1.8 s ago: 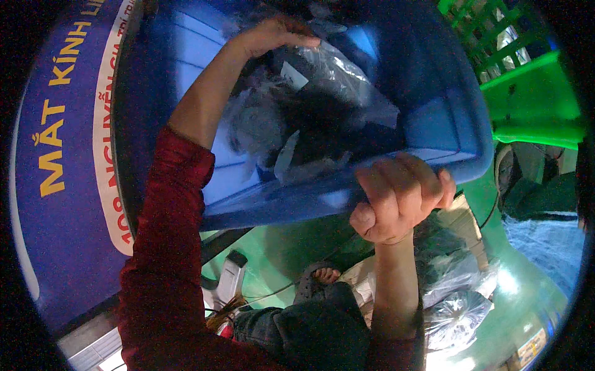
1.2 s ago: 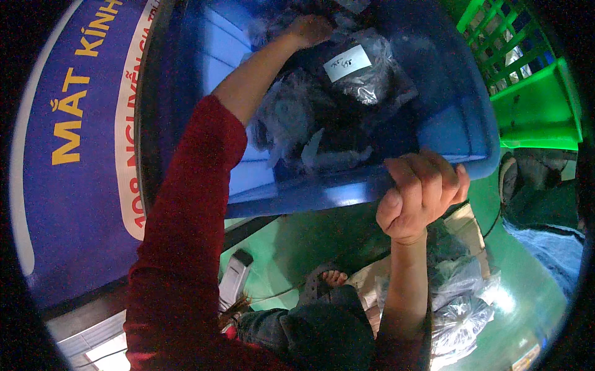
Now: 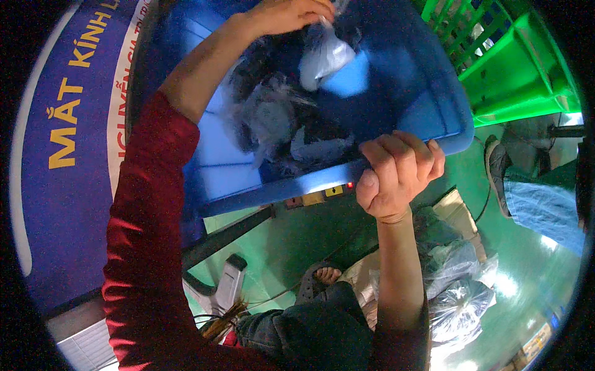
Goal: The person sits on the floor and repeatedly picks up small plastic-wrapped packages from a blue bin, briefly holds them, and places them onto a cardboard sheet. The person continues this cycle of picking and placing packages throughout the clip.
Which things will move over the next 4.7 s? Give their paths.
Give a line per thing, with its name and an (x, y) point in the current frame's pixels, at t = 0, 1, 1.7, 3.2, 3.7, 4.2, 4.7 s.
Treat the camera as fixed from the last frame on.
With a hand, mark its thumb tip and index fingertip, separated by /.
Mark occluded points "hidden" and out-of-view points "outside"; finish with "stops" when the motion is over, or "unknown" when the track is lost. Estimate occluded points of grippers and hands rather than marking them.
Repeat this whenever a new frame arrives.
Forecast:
clear bag of dark parts with lettered label: (253, 72) (285, 94) (285, 89) (306, 85) (306, 85) (328, 72) hidden
bag of black parts with small label: hidden hidden hidden (252, 20) (291, 45) hidden hidden
left hand: (325, 19)/(332, 20) (278, 96)/(287, 81) (275, 36)/(278, 39) (215, 4)/outside (273, 27)/(274, 12) (306, 77)/(302, 69) outside
right hand: (368, 170)/(366, 145) (368, 171)/(365, 144) (369, 179)/(365, 146) (366, 131)/(376, 140) (371, 139)/(374, 137) (364, 133)/(378, 140) (356, 146)/(372, 75)

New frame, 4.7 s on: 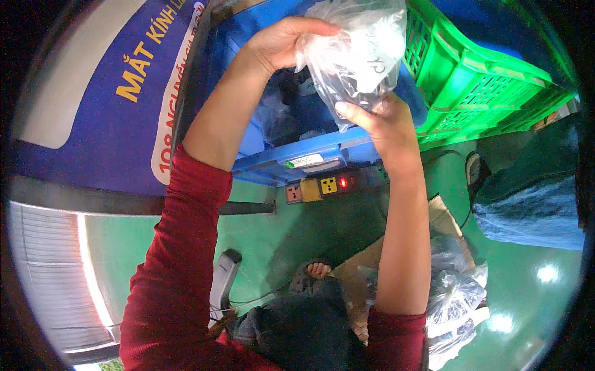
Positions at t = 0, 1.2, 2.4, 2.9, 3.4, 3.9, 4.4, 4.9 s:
clear bag of dark parts with lettered label: (358, 56) (348, 65) (304, 36) hidden hidden hidden hidden hidden
clear bag labeled 014-10: (289, 105) (289, 105) (289, 105) (274, 115) (282, 100) (303, 49) (390, 116) (351, 58)
left hand: (327, 28)/(347, 34) (331, 33)/(346, 41) (301, 14)/(307, 22) (293, 81)/(286, 79) (286, 98)/(283, 95) (314, 11)/(323, 15) (389, 92)/(402, 72) (339, 21)/(352, 21)
right hand: (340, 109)/(352, 78) (372, 103)/(363, 95) (346, 121)/(348, 115) (348, 117)/(345, 114) (347, 117)/(350, 123) (344, 92)/(371, 59) (427, 124)/(384, 114) (410, 102)/(380, 100)

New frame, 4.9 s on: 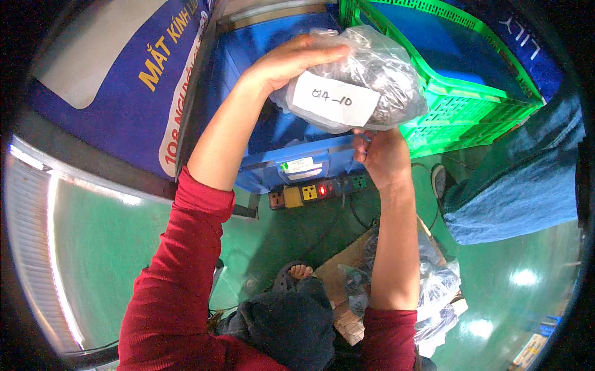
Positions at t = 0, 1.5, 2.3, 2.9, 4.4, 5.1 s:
clear bag labeled 014-10: (353, 82) (267, 64) hidden hidden hidden hidden
small labeled bag of dark parts: hidden (279, 94) (275, 106) (263, 100) hidden (259, 100)
bag of dark parts with curled white label: (302, 149) (302, 149) (302, 149) (302, 149) (301, 92) (299, 116)
left hand: (345, 54)/(350, 53) (259, 43)/(252, 51) (252, 108)/(245, 111) (262, 93)/(256, 93) (311, 82)/(314, 82) (291, 145)/(289, 143)
right hand: (386, 116)/(363, 114) (348, 130)/(348, 127) (351, 129)/(348, 129) (350, 128)/(350, 130) (349, 124)/(358, 99) (357, 123)/(354, 124)

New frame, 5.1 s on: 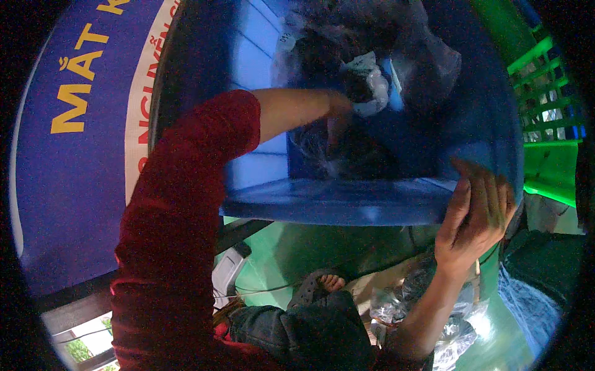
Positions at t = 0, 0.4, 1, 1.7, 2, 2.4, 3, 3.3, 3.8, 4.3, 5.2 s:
knotted bag of black parts with long label: (344, 153) (370, 161) (481, 110) (522, 287) (359, 91) (335, 63) hidden hidden hidden hidden hidden
shiny knotted bag of dark parts: (453, 338) (453, 338) (453, 338) (453, 338) (453, 338) (453, 338) (436, 335) (444, 334) outside (310, 66) hidden
large cloudy bag of dark parts: hidden hidden (435, 307) (435, 307) (435, 307) (435, 307) (435, 307) (435, 307) (435, 307) (435, 307) (427, 317)
left hand: (348, 117)/(346, 111) (336, 146)/(337, 139) outside/(438, 10) unknown
right hand: (473, 180)/(464, 165) (469, 178)/(463, 168) (451, 182)/(470, 162) (532, 299)/(555, 203) (498, 338)/(516, 309) (476, 354)/(483, 344) (474, 338)/(479, 324) (477, 339)/(487, 324) (469, 349)/(473, 334) (472, 342)/(475, 330) (432, 346)/(436, 343)

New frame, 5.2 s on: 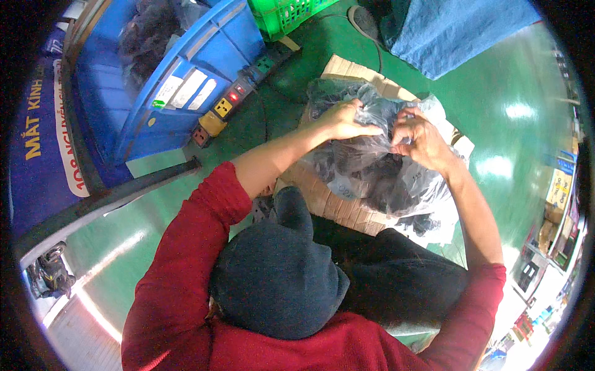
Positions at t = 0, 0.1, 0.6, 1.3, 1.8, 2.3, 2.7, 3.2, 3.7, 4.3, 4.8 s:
large cloudy bag of dark parts: (364, 134) (364, 137) (138, 46) (171, 30) hidden hidden hidden hidden hidden hidden hidden
wide knotted bag of dark parts: (327, 97) (327, 97) (327, 97) (327, 97) (351, 113) (363, 75) (119, 13) (166, 31) hidden hidden hidden
clear bag labeled 225: (409, 185) (409, 185) (409, 185) (409, 185) (409, 185) (409, 185) (409, 185) (409, 185) (426, 177) (433, 214) (394, 186)
right hand: (399, 148)/(398, 141) (400, 144)/(400, 138) (411, 105)/(411, 107) (407, 118)/(404, 114) (411, 130)/(410, 126) (396, 133)/(395, 110) (369, 131)/(358, 99) (383, 105)/(378, 93) (430, 154)/(435, 138) (454, 224)/(457, 217) (468, 163)/(467, 157)

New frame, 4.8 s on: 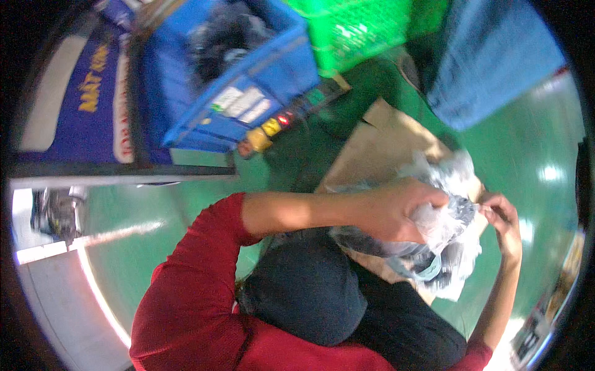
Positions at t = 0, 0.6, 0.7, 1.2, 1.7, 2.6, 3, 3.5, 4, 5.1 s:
clear bag labeled 225: (409, 227) (183, 42) (199, 50) (227, 58) (227, 58) (227, 58) (227, 58) (227, 58) hidden hidden
round bag of dark parts with wide label: (414, 193) (414, 193) (414, 193) (414, 193) (414, 193) (422, 176) (235, 59) (199, 75) (195, 69) hidden
tied clear bag labeled 229: hidden (451, 262) (451, 262) (451, 262) (451, 262) (449, 254) (451, 244) (446, 195) (335, 89) (241, 35)
left hand: (417, 243)/(436, 211) (179, 28)/(183, 17) (196, 36)/(202, 27) (189, 51)/(186, 43) (394, 109)/(409, 100) (419, 167)/(426, 153) (196, 48)/(208, 40) (190, 74)/(190, 62) (326, 45)/(330, 20) (200, 25)/(210, 24)
right hand: (485, 215)/(485, 210) (440, 181)/(440, 175) (433, 183)/(433, 177) (453, 167)/(454, 163) (448, 202)/(454, 182) (461, 268)/(480, 237) (459, 259)/(468, 246) (474, 205)/(487, 198) (335, 9)/(338, 15) (502, 127)/(494, 123)

